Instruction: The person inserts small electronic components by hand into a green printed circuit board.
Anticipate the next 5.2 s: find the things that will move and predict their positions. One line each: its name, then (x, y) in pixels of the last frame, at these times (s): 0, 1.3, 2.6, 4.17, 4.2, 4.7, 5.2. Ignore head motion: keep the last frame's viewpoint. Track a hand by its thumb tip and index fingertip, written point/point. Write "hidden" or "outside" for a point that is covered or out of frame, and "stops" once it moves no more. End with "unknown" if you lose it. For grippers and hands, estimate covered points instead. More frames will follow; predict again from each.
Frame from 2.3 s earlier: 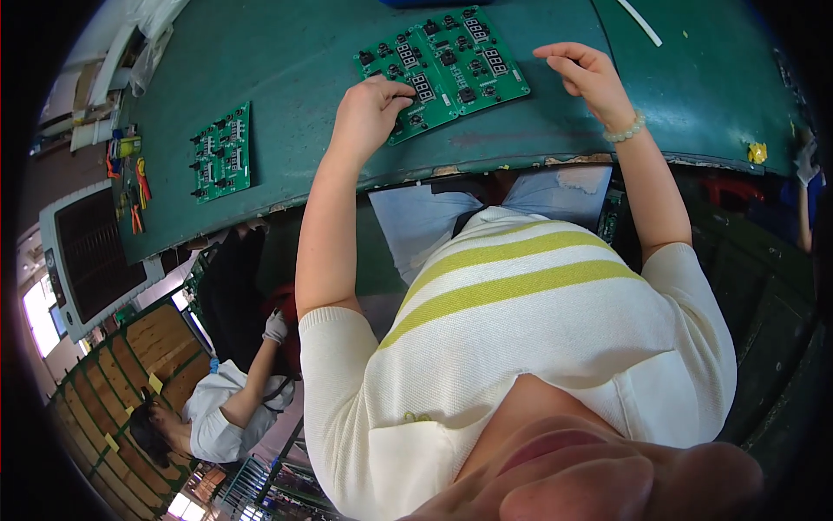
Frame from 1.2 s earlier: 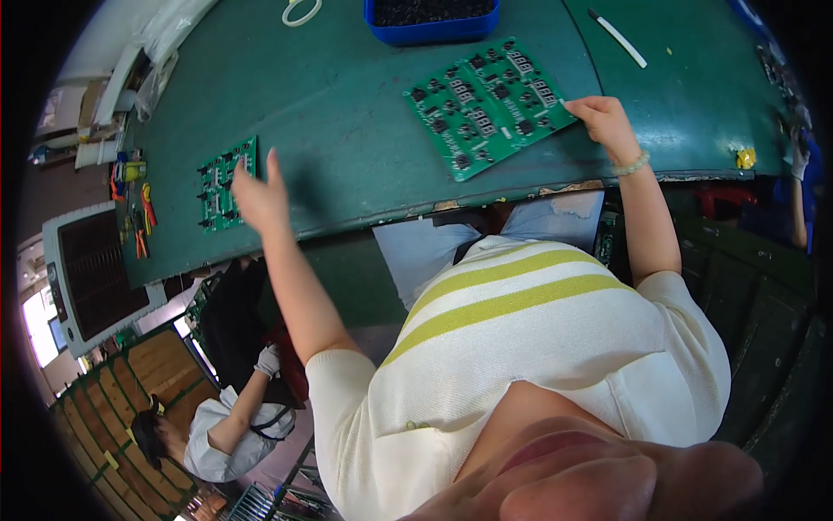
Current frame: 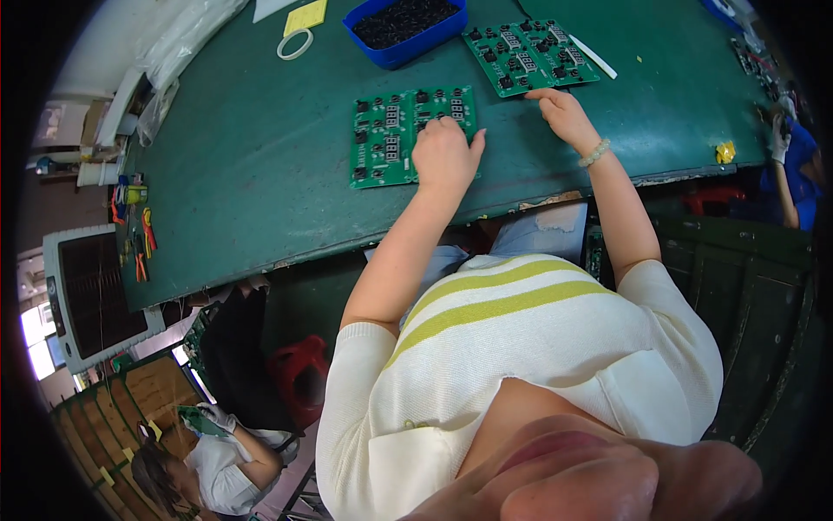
green circuit board with digit displays: (413, 135) (442, 143) stops
left hand: (482, 137)/(450, 133) (364, 127)/(370, 126) (396, 140)/(393, 135) (403, 137)/(402, 133) stops
right hand: (543, 102)/(531, 100) (493, 98)/(491, 93) (520, 99)/(508, 95) (500, 132)/(498, 124) (500, 132)/(498, 124) (522, 108)/(509, 104) (521, 99)/(506, 107)

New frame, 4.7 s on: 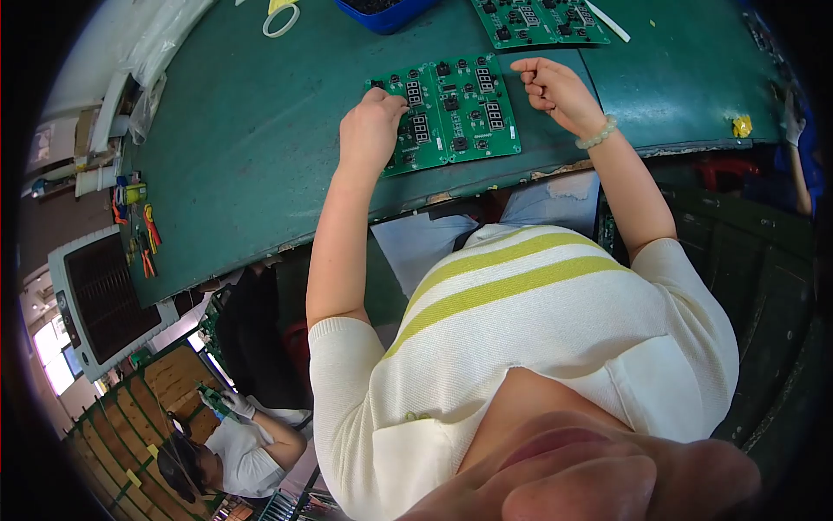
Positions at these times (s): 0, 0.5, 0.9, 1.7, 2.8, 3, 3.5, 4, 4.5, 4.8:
green circuit board with digit displays: (440, 113) (440, 113) (454, 125) stops
left hand: (406, 110)/(403, 106) (403, 112)/(402, 104) (384, 101)/(383, 92) (391, 89)/(396, 89) (399, 97)/(395, 91) (404, 97)/(397, 91) (394, 0)/outside outside outside outside
right hand: (531, 73)/(517, 69) (529, 64)/(513, 73) (535, 68)/(515, 70) (510, 94)/(511, 87) (524, 97)/(523, 96) (518, 98)/(522, 102) (530, 75)/(518, 69) (516, 61)/(503, 64) (492, 66)/(490, 58) (488, 70)/(485, 63)

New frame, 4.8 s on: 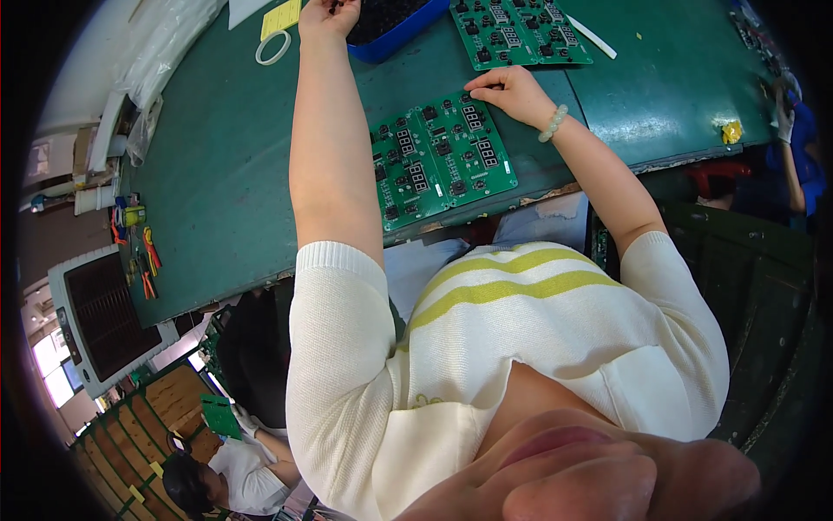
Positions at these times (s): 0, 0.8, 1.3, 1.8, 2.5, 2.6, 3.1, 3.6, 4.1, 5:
left hand: outside (384, 119)/(377, 118) (394, 135)/(387, 126) (391, 132)/(386, 121) (392, 135)/(389, 125) (392, 134)/(391, 125) (378, 117)/(385, 109) (379, 89)/(392, 91) (400, 87)/(402, 90) (414, 114)/(410, 109)
right hand: (476, 95)/(473, 89) (479, 93)/(477, 88) (481, 94)/(480, 91) (505, 75)/(489, 72) (488, 87)/(479, 86) (482, 91)/(476, 91) (461, 103)/(462, 96) (463, 107)/(468, 101) (462, 106)/(466, 96) (475, 93)/(467, 92)

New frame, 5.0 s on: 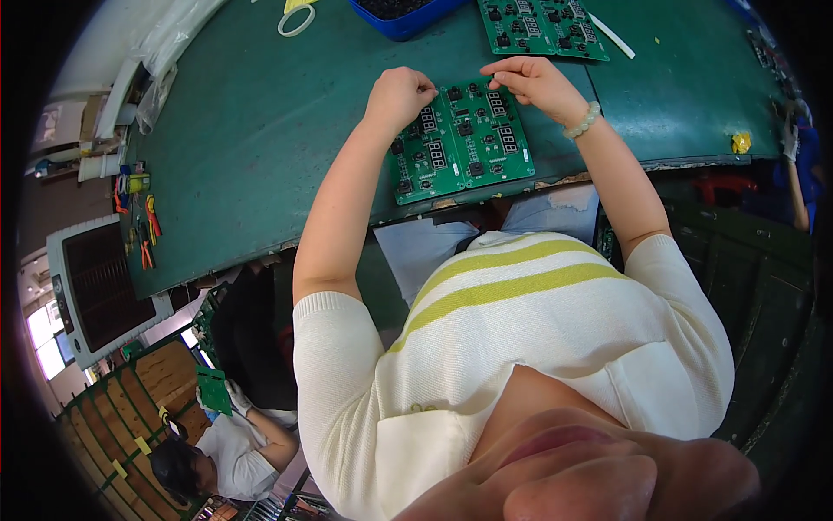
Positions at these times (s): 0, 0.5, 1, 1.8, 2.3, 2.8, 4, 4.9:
handful of small black components: hidden hidden hidden (558, 92) (533, 100) (502, 111) hidden hidden
left hand: (435, 94)/(431, 89) (412, 79)/(415, 71) (434, 107)/(431, 103) (438, 116)/(435, 109) (434, 115)/(432, 113) (417, 106)/(424, 105) (434, 121)/(440, 114) (431, 121)/(431, 117)
right hand: (498, 78)/(490, 77) (475, 97)/(473, 92) (479, 95)/(476, 93) (551, 70)/(539, 59) (515, 84)/(508, 76) (484, 120)/(487, 113) (495, 117)/(493, 114) (508, 92)/(497, 96)

